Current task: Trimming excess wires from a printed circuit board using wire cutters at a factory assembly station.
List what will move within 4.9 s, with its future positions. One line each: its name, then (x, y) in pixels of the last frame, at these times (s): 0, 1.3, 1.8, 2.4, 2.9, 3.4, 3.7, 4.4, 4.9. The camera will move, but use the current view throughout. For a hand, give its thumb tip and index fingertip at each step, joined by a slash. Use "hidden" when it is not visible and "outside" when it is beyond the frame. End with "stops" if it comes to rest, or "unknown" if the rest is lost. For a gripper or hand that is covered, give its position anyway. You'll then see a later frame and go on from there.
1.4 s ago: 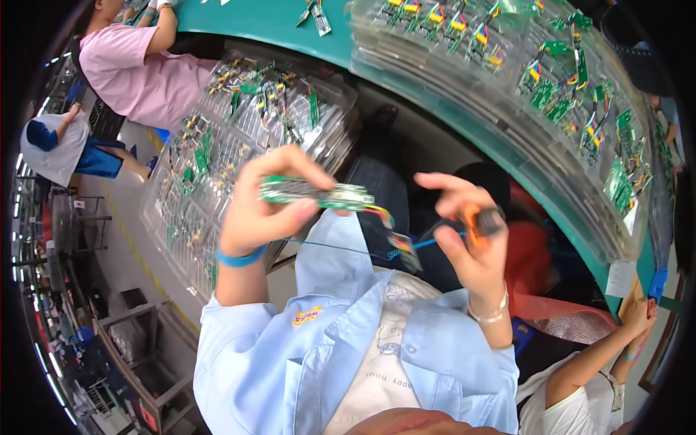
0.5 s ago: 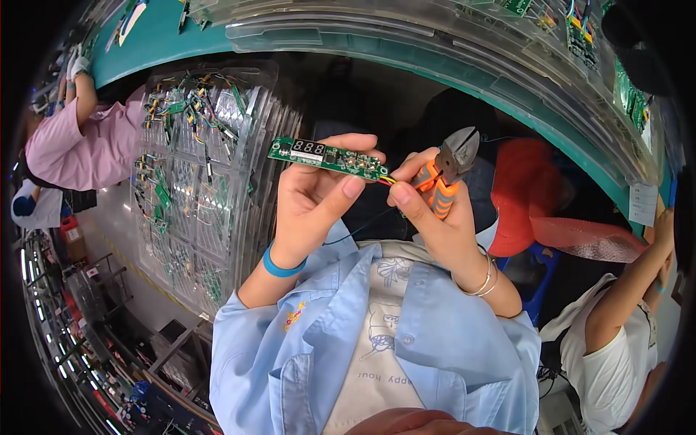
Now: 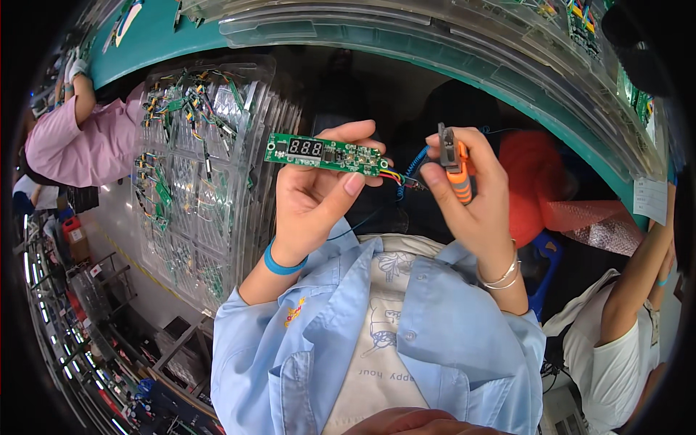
orange-handled wire cutters: (454, 163) (439, 184) (437, 184) (433, 181) (424, 187) (436, 183) (437, 182) (445, 179) (450, 173)
green display circuit board with wired small board: (326, 154) (325, 137) (318, 132) (323, 120) (332, 108) (321, 111) (321, 111) (300, 121) (301, 132)
left hand: (358, 179)/(362, 132) (368, 183)/(367, 124) (361, 173)/(357, 123) (367, 166)/(358, 111) (364, 161)/(363, 115) (373, 158)/(356, 110) (375, 156)/(355, 112) (349, 143)/(331, 114) (339, 137)/(323, 110)
right hand: (424, 176)/(439, 147) (411, 202)/(421, 177) (409, 200)/(419, 175) (404, 203)/(412, 177) (398, 206)/(406, 184) (405, 208)/(406, 187) (409, 208)/(405, 192) (437, 194)/(403, 180) (434, 188)/(408, 166)

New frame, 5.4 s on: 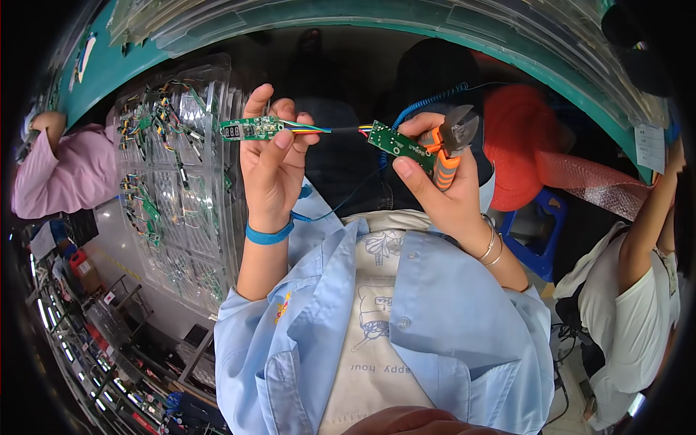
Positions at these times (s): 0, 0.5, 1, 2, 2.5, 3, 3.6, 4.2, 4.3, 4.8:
orange-handled wire cutters: (451, 145) (449, 157) (417, 180) (400, 171) (415, 161) (411, 167) (412, 167) (433, 145) stops
green display circuit board with wired small board: (253, 128) (256, 105) (271, 91) (280, 85) (271, 92) (273, 88) (272, 87) (264, 95) (262, 98) (263, 109)
left hand: (284, 138)/(264, 91) (355, 163)/(339, 102) (371, 163)/(358, 114) (373, 156)/(359, 120) (358, 156)/(357, 115) (348, 156)/(360, 137) (350, 155)/(358, 116) (288, 121)/(293, 83) (292, 119)/(293, 82) (303, 124)/(295, 89)
right hand: (398, 169)/(409, 126) (396, 170)/(413, 126) (391, 170)/(399, 142) (384, 167)/(388, 133) (380, 176)/(395, 129) (381, 175)/(390, 134) (385, 172)/(389, 135) (419, 153)/(399, 142) (416, 153)/(397, 143) (407, 157)/(398, 141)

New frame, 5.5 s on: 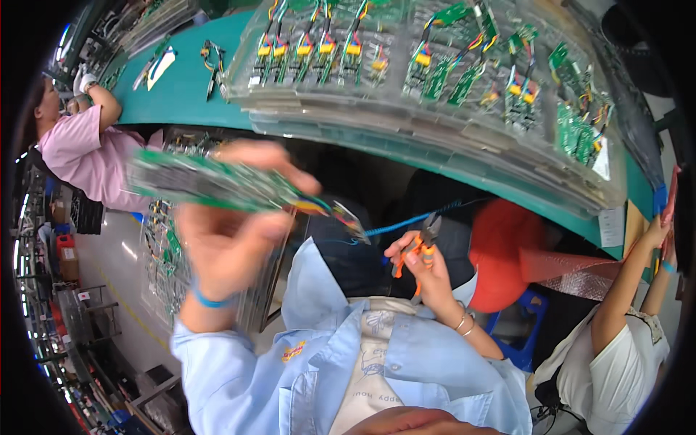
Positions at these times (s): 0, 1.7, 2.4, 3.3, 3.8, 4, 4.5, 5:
orange-handled wire cutters: (420, 248) (606, 285) (490, 257) (476, 251) (437, 264) (406, 259) (432, 268) (434, 262)
green display circuit board with wired small board: hidden hidden hidden (152, 78) (289, 336) (344, 306) (379, 282) (382, 276)
green circuit board with coloured wires: (214, 67) (214, 67) (214, 67) (214, 67) (214, 67) (214, 67) (222, 33) (182, 71)
left hand: (285, 214)/(264, 136) outside (219, 77)/(216, 62) (151, 63)/(156, 49) (299, 316)/(313, 311) (336, 305)/(349, 301) (248, 26)/(244, 22) (156, 151)/(156, 138)
right hand: (407, 257)/(404, 244) (591, 269)/(598, 273) (466, 257)/(474, 250) (454, 254)/(463, 248) (399, 270)/(408, 260) (385, 277)/(394, 266) (411, 275)/(419, 268) (415, 272)/(421, 265)

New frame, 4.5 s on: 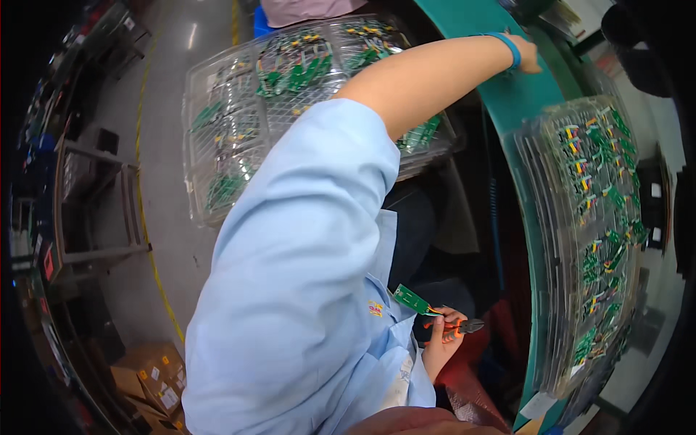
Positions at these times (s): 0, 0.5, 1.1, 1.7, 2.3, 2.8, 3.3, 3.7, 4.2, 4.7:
orange-handled wire cutters: (457, 328) (454, 324) (492, 328) (476, 316) (479, 320) (480, 325) (496, 318) (492, 321) (483, 324) (490, 317)
green display circuit board with wired small board: (412, 300) (413, 297) (449, 276) (471, 258) (473, 254) (470, 260) (482, 277) (481, 273) (479, 270) (487, 268)
left hand: (537, 64)/(534, 56) (419, 28)/(426, 19) (442, 227)/(463, 203) (464, 293)/(480, 275) (470, 284)/(483, 270) (466, 293)/(484, 277) (473, 291)/(476, 287) (468, 302)/(481, 293) stops
right hand: (439, 318)/(448, 320) (436, 317)/(445, 317) (471, 318)/(480, 320) (459, 310)/(465, 305) (461, 320)/(463, 306) (462, 321)/(467, 310) (475, 313)/(483, 304) (472, 314)/(482, 306) (467, 308)/(483, 303) (471, 305)/(481, 298)

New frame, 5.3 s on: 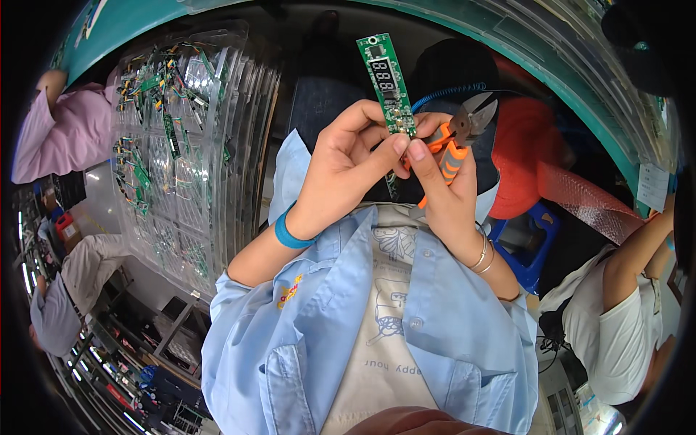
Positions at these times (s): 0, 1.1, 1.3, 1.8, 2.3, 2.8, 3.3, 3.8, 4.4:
orange-handled wire cutters: (455, 139) (433, 166) (458, 162) (473, 177) (469, 156) (475, 156) (478, 165) (473, 159) (441, 140)
green display circuit board with wired small board: (386, 85) (285, 61) (289, 60) (278, 103) (262, 110) (262, 113) (277, 98) (272, 94) hidden
left hand: (402, 151)/(402, 120) (334, 102)/(326, 72) (355, 123)/(353, 91) (376, 142)/(385, 126) (360, 120)/(393, 125) (362, 118)/(392, 123) (380, 144)/(395, 114) (377, 142)/(388, 110) unknown
right hand: (408, 151)/(415, 129) (399, 191)/(405, 157) (413, 194)/(422, 155) (431, 180)/(441, 149) (443, 175)/(429, 141) (433, 172)/(433, 139) (433, 175)/(438, 141) (429, 171)/(432, 139) (440, 134)/(426, 121)

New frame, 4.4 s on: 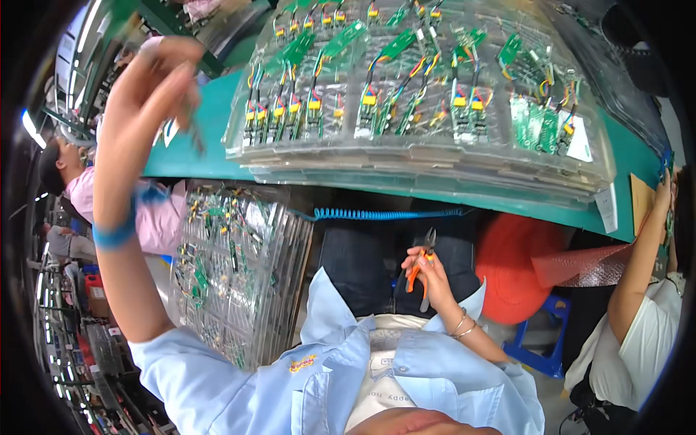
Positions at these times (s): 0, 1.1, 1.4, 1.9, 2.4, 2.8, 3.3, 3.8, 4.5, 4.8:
orange-handled wire cutters: (423, 264) (432, 258) (446, 270) (468, 282) (461, 278) (464, 278) (473, 257) (468, 265) (463, 271) (469, 273)
bunch of wired green circuit boards: (245, 215) (245, 215) (245, 215) (245, 222) (239, 210) (238, 226) (213, 228) (142, 141) (233, 75) (225, 88)
left hand: (184, 76)/(195, 50) (273, 45)/(265, 43) (219, 253)/(212, 252) (255, 216)/(238, 226) (262, 201)/(245, 203) (240, 206)/(230, 199) (210, 234)/(207, 227) (152, 152)/(150, 141) (235, 95)/(230, 88) (170, 123)/(171, 125)
right hand: (421, 260)/(411, 253) (445, 249)/(425, 245) (452, 273)/(439, 265) (468, 285)/(461, 270) (464, 280)/(456, 267) (473, 276)/(462, 265) (469, 266)/(463, 257) (459, 273)/(456, 263) (452, 280)/(453, 270) (459, 275)/(456, 268)

